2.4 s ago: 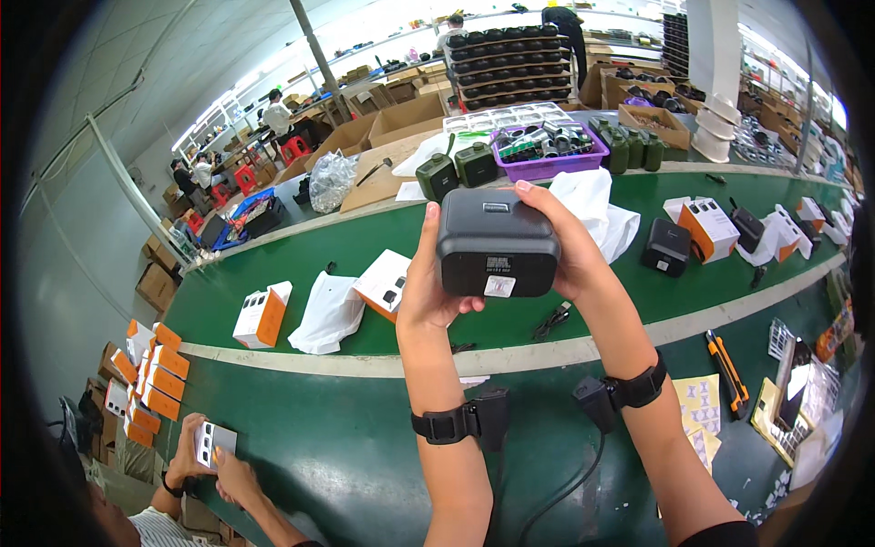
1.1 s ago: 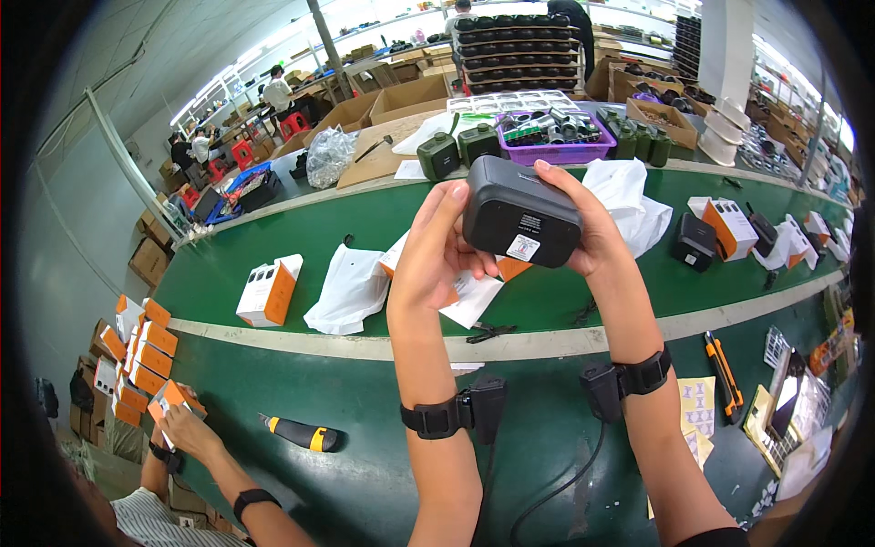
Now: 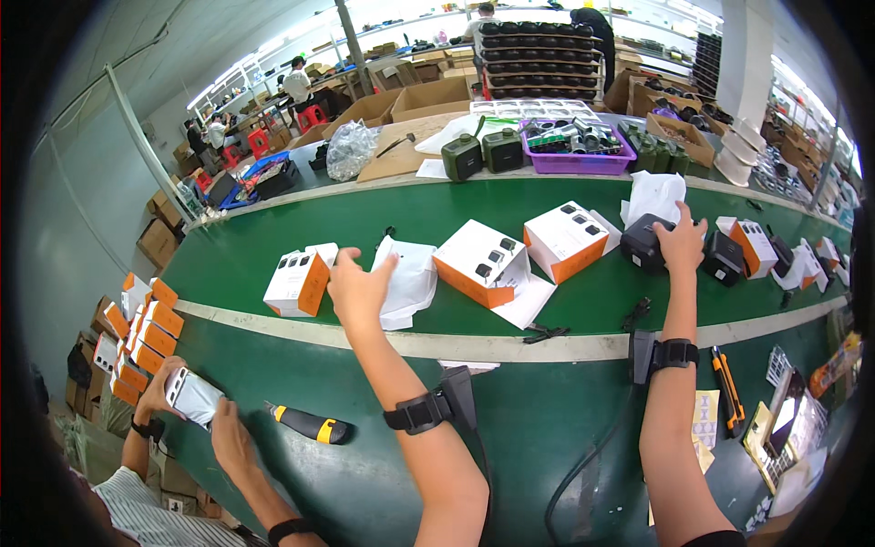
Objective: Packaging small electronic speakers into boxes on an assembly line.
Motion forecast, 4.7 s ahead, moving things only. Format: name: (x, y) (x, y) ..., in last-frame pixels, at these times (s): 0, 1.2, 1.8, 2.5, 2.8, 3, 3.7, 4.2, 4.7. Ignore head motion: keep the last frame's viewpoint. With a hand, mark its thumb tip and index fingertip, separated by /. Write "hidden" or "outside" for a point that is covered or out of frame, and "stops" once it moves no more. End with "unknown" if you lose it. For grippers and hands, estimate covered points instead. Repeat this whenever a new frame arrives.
black portable speaker: (648, 242) (754, 249) stops
black portable speaker: hidden hidden hidden (545, 240) (523, 245) (514, 257) (461, 231) (477, 250) (487, 230)
white protective bag: (406, 280) (462, 290) (479, 289) (613, 246) stops
left hand: (366, 240)/(357, 247) (429, 230)/(426, 248) (445, 281)/(440, 280) (394, 239)/(379, 244) (544, 273)/(525, 208) (531, 268)/(513, 226) (412, 190)/(444, 168) (425, 179)/(495, 185) (417, 192)/(485, 197)
right hand: (659, 227)/(684, 205) (500, 298)/(503, 298) (493, 334)/(498, 328) (616, 152)/(610, 188) (605, 157)/(589, 197) (604, 156)/(590, 185) (607, 158)/(589, 177) (536, 265)/(539, 203) (550, 190)/(552, 232)

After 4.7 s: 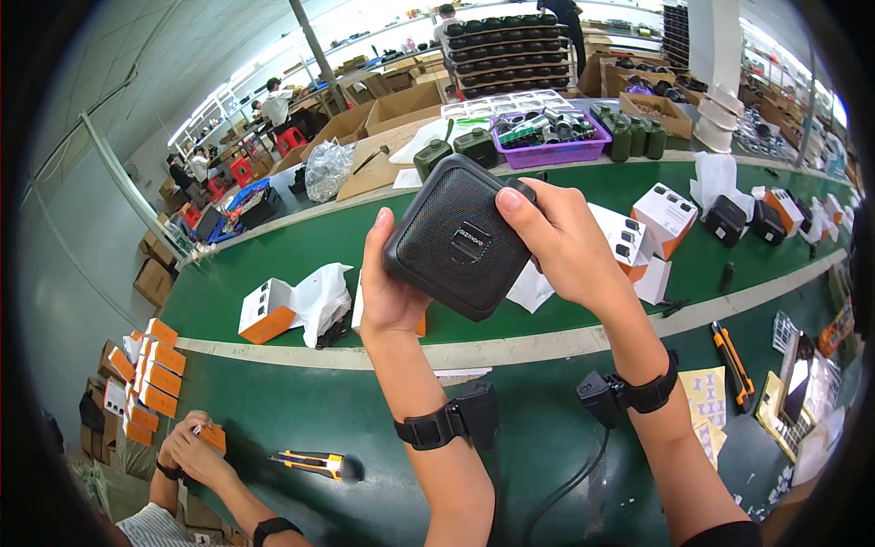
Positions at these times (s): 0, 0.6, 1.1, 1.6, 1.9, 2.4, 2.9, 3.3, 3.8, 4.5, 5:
black portable speaker: (462, 237) (471, 245) (491, 221) (547, 232) (582, 222) stops
white protective bag: (323, 301) (323, 301) (323, 301) (323, 301) (360, 288) (391, 288) (432, 290) (525, 269) (491, 259) (560, 213) (500, 202)
left hand: (376, 212)/(446, 207) (346, 217)/(433, 213) (403, 212)/(436, 233) (340, 299)/(332, 306) (385, 300)/(378, 306) (400, 270)/(402, 287) (393, 301)/(395, 306) (381, 282)/(381, 283) (403, 282)/(399, 261) (419, 257)/(415, 243) (412, 248)/(415, 235)
right hand: (502, 193)/(518, 233) (505, 184)/(488, 248) (529, 166)/(523, 230) (565, 212)/(582, 197) (488, 257)/(488, 232) (460, 296)/(464, 278) (470, 324)/(476, 315) (454, 244)/(459, 248) (476, 199)/(477, 219) (537, 161)/(520, 170) (556, 153)/(535, 148)

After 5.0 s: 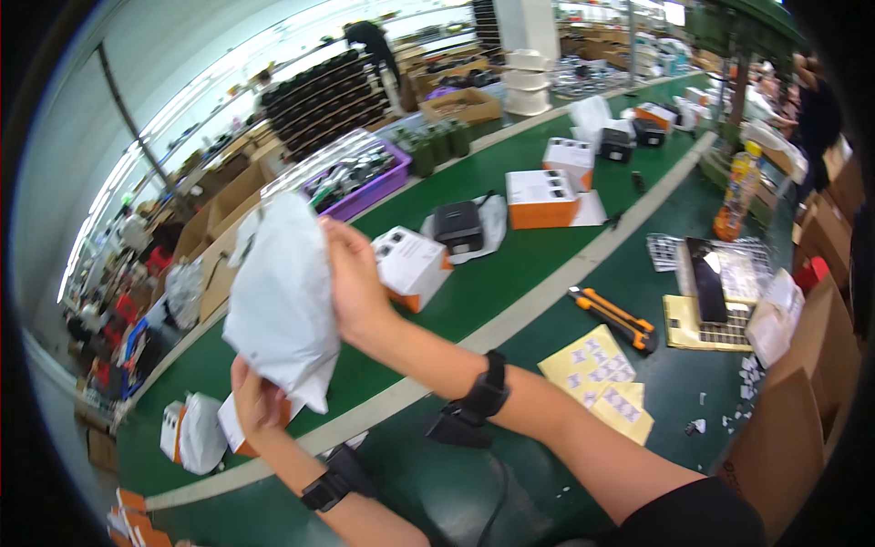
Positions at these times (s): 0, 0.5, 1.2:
black portable speaker: hidden (400, 214) (358, 298)
white protective bag: (283, 298) (310, 297) (314, 350)
left hand: (257, 353)/(258, 339) (286, 361)/(292, 370) (312, 354)/(288, 305)
right hand: (324, 223)/(307, 226) (451, 117)/(435, 158) (348, 200)/(350, 230)

